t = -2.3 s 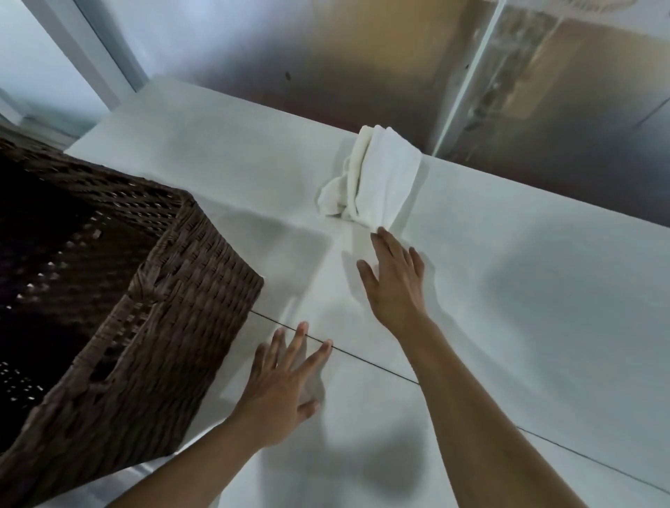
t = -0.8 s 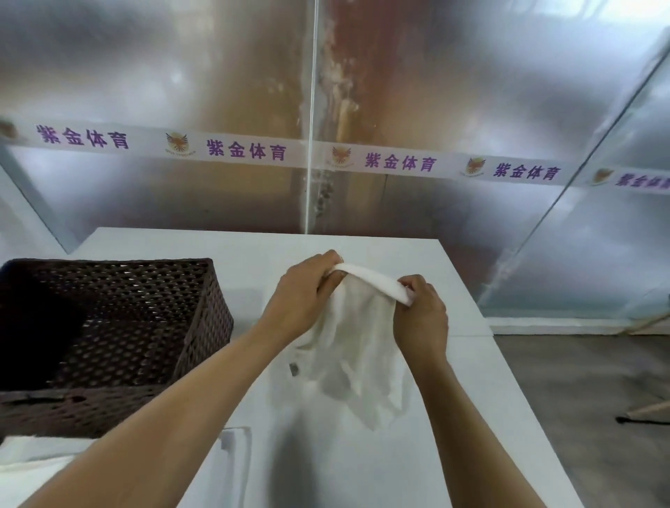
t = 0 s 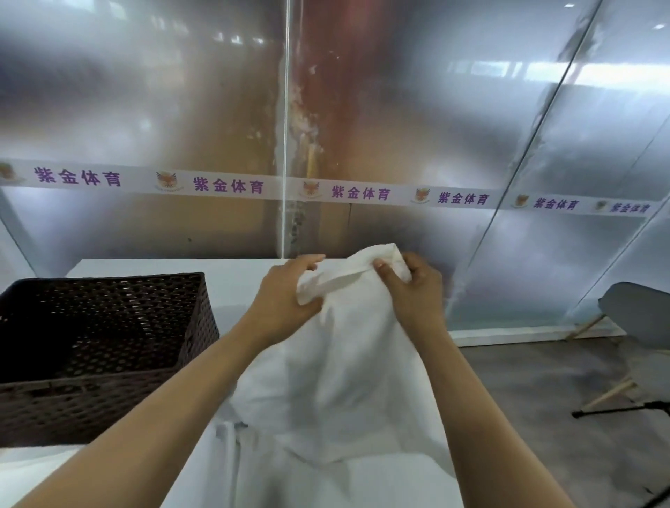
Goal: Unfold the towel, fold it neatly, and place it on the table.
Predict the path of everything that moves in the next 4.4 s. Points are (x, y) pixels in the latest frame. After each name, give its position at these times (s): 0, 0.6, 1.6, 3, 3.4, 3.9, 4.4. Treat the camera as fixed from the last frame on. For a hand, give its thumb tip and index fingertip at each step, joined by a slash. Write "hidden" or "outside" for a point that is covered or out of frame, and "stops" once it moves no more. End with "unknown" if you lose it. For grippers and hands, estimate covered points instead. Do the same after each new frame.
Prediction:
cream towel with a small label: (340, 361) (342, 345) (377, 187) (374, 445) (367, 414) (357, 398) (350, 406)
left hand: (324, 298)/(323, 262) (299, 230)/(306, 240) (310, 107)/(316, 111) (276, 470)/(272, 501) (271, 393)/(272, 412) (278, 350)/(274, 368) (290, 391)/(278, 382)
right hand: (381, 260)/(386, 270) (417, 350)/(432, 343) (475, 137)/(473, 136) (492, 436)/(503, 456) (445, 365)/(460, 378) (413, 340)/(422, 345) (405, 362)/(409, 355)

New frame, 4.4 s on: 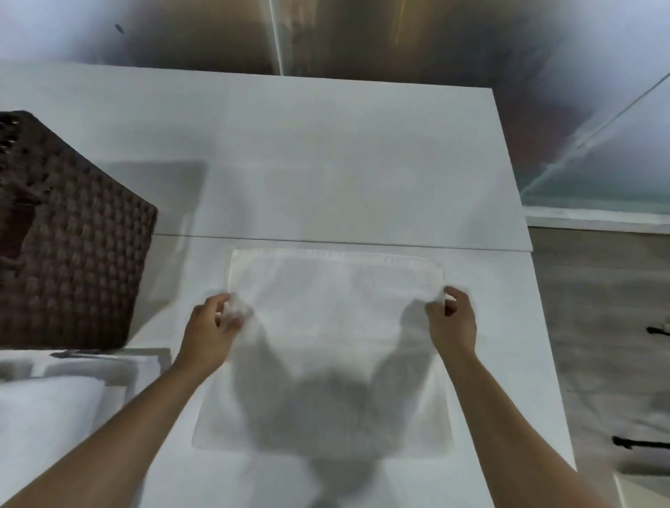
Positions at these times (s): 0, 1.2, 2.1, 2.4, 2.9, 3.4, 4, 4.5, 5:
cream towel with a small label: (329, 351) (321, 446) (328, 411) (327, 393) (328, 385) (331, 409) (323, 413) (326, 460) (311, 487)
left hand: (242, 319)/(230, 300) outside (185, 389)/(186, 379) (217, 357)/(205, 339) (296, 450)/(292, 408) (300, 441)/(305, 392) outside/(302, 499) outside outside/(273, 505)
right hand: (435, 304)/(445, 289) outside (461, 390)/(462, 380) (425, 378)/(445, 348) (399, 430)/(402, 403) outside/(338, 494) outside/(344, 500) outside (352, 470)/(351, 471)

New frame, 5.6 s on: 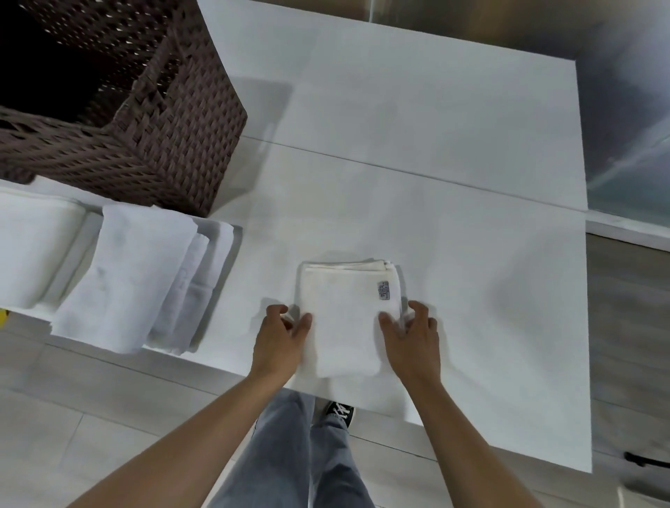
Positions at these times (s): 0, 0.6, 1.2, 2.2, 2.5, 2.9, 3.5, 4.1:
cream towel with a small label: (348, 317) (348, 350) (253, 314) outside outside outside stops
stack of folded white towels: (141, 278) (141, 278) (141, 278) (141, 278) (141, 278) (141, 278) (139, 270) (165, 279)
left hand: (309, 314)/(289, 309) (303, 347)/(299, 349) (178, 346)/(182, 332) outside outside outside outside (76, 277)/(111, 256)
right hand: (383, 316)/(407, 304) (377, 351)/(375, 354) (288, 306)/(288, 291) outside outside/(25, 209) (5, 230)/(11, 183) (17, 240)/(40, 208) (134, 278)/(147, 253)

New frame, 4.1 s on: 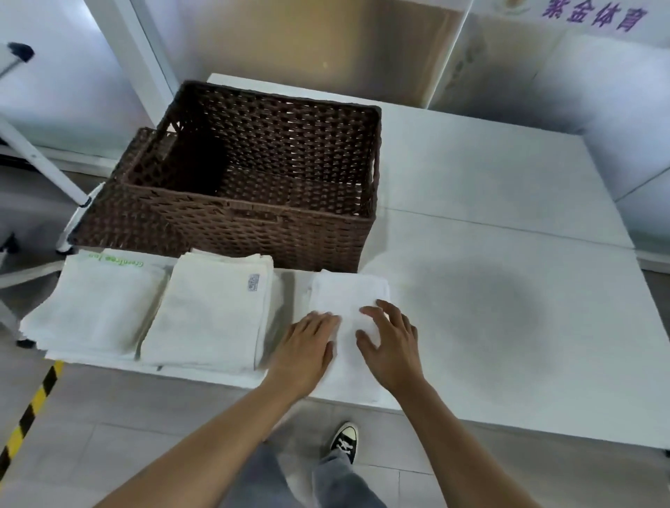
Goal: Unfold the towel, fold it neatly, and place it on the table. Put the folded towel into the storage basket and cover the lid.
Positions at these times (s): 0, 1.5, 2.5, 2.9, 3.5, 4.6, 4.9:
stack of folded white towels: (349, 333) (361, 360) (478, 266) (387, 108) (221, 97) (242, 187) (244, 186)
left hand: (330, 338)/(337, 317) (353, 363)/(348, 336) (473, 275)/(476, 231) (367, 113)/(368, 55) (215, 91)/(216, 62) (226, 193)/(232, 176) (228, 193)/(230, 168)
right hand: (360, 335)/(363, 312) (373, 356)/(385, 323) (509, 264)/(538, 214) (418, 99)/(443, 38) (240, 88)/(258, 53) (240, 190)/(255, 167) (245, 187)/(257, 164)

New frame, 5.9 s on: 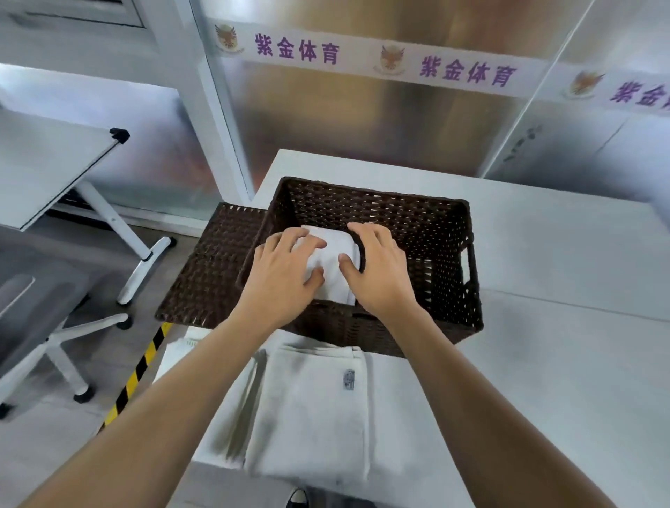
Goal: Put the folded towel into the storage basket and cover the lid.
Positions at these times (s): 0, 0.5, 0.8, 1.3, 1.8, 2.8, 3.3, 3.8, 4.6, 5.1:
cream towel with a small label: (312, 411) (312, 411) (312, 411) (313, 404) (318, 402) (308, 423) (256, 351) (375, 201) (402, 254) (398, 274)
stack of folded cream towels: (312, 414) (312, 414) (312, 414) (313, 408) (318, 406) (309, 426) (260, 350) (374, 207) (400, 260) (397, 277)
left hand: (317, 269)/(320, 245) (290, 392)/(298, 367) (285, 430)/(298, 404) (295, 422)/(290, 386) (305, 417)/(296, 378) (289, 461)/(282, 410) (224, 406)/(213, 329) (360, 221)/(348, 158) (396, 258)/(389, 234) (400, 292)/(393, 261)
right hand: (343, 255)/(351, 225) (348, 376)/(354, 346) (336, 421)/(340, 400) (319, 424)/(331, 389) (324, 414)/(339, 383) (321, 454)/(331, 412) (281, 386)/(292, 331) (403, 223)/(421, 171) (413, 253)/(421, 231) (408, 284)/(416, 257)

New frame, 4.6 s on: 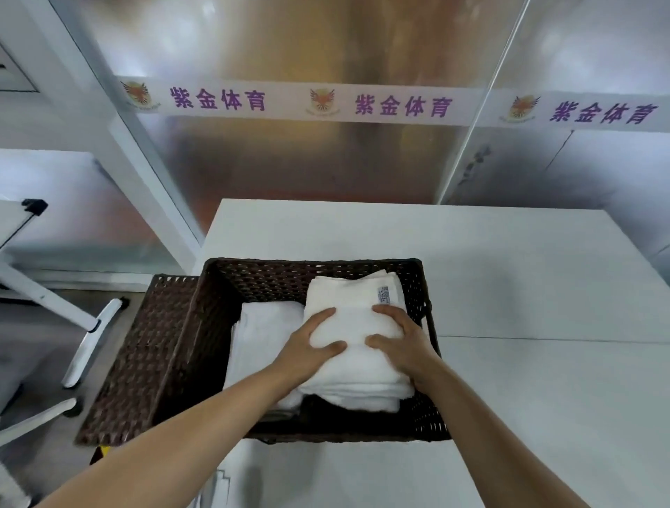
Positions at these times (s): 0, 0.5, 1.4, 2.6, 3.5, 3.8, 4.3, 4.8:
cream towel with a small label: (354, 335) (357, 345) (357, 352) stops
stack of folded cream towels: (354, 340) (357, 347) (356, 354) stops
stack of white towels with green lettering: (211, 492) (211, 492) (211, 492) (211, 492) (242, 498) (264, 498) outside (268, 503)
left hand: (346, 343)/(337, 311) (361, 368)/(350, 329) (329, 369)/(329, 338) outside outside outside outside outside
right hand: (364, 337)/(371, 307) (369, 358)/(374, 322) (363, 344)/(363, 310) outside outside outside outside outside

